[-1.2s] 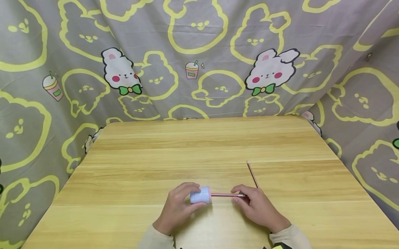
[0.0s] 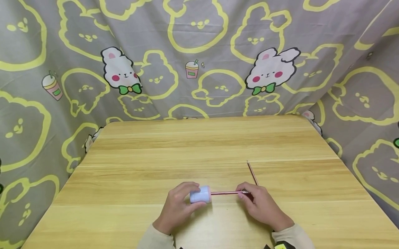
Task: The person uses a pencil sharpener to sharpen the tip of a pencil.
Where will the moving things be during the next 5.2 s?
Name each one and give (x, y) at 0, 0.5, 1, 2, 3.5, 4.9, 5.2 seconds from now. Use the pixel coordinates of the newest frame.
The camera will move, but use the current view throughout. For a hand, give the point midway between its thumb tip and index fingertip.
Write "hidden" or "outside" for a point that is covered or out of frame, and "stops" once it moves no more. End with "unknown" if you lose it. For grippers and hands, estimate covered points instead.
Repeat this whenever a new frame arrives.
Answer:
blue and pink pencil sharpener: (201, 195) (200, 195) (201, 194) hidden (199, 191) (189, 182) (187, 181)
red striped pencil: (229, 192) (233, 189) (239, 177) (251, 168) (265, 166) (262, 171) (262, 172)
right hand: (238, 196) (243, 192) (248, 186) (261, 179) (269, 179) (266, 183) (266, 183)

